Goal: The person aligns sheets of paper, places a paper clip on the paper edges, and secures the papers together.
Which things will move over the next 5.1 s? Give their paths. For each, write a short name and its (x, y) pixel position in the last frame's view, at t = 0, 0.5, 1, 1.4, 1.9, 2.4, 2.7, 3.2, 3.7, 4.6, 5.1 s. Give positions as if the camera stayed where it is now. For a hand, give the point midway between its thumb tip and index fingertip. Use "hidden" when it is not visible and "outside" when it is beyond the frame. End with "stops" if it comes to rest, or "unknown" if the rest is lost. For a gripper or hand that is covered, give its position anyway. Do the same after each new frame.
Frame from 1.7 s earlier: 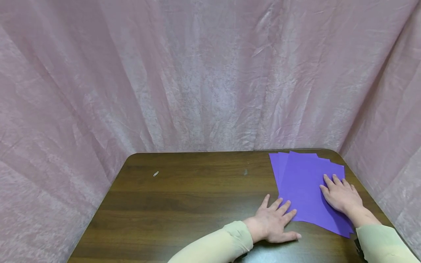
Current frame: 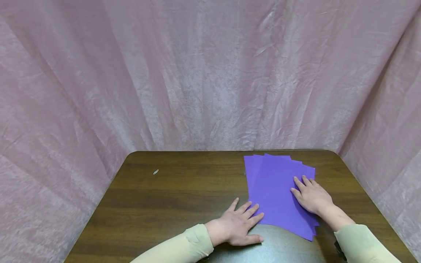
stack of purple paper sheets: (279, 192) (263, 193) (246, 194) (237, 195) stops
left hand: (262, 226) (243, 226) (225, 226) (214, 225) (213, 224) (213, 210) (209, 193) (194, 178) (194, 177) (198, 179) (198, 180)
right hand: (291, 183) (275, 184) (258, 185) (249, 185) (248, 185) (251, 179) (261, 174) (275, 178) (274, 181) (272, 184) (272, 186)

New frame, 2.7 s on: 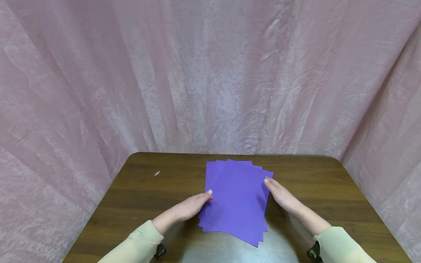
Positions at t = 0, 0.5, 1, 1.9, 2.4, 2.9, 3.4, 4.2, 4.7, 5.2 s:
left hand: (210, 195) (196, 181) (196, 180) (199, 181) (199, 183) (200, 183) stops
right hand: (263, 179) (277, 183) (276, 186) (274, 188) (274, 190) (273, 192) (270, 192) (266, 192) (254, 196) (260, 192)

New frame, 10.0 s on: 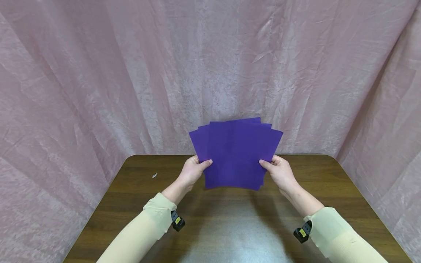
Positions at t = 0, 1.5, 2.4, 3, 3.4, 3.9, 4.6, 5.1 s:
left hand: (211, 159) (213, 161) (213, 162) (213, 162) (215, 161) (217, 163) stops

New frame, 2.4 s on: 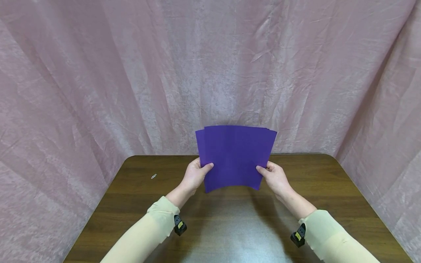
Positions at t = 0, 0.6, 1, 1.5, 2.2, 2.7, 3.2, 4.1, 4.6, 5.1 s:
stack of purple paper sheets: (235, 157) (235, 158) (236, 159) (236, 159) (237, 157) (237, 158) (237, 158) (236, 160) (236, 166) (236, 171)
left hand: (211, 162) (212, 162) (214, 161) (216, 163) (217, 162) (218, 162) (218, 162) (217, 162) (217, 165) (217, 169)

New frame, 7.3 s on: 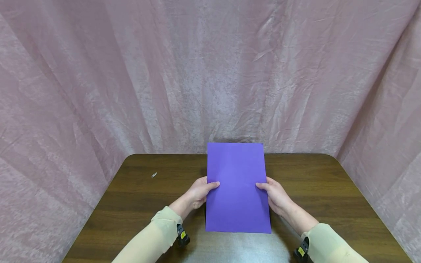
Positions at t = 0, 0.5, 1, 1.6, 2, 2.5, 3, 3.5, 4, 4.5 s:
left hand: (218, 182) (218, 183) (219, 184) (218, 185) (218, 184) (214, 181) (193, 175) (176, 176) (165, 177) (157, 180)

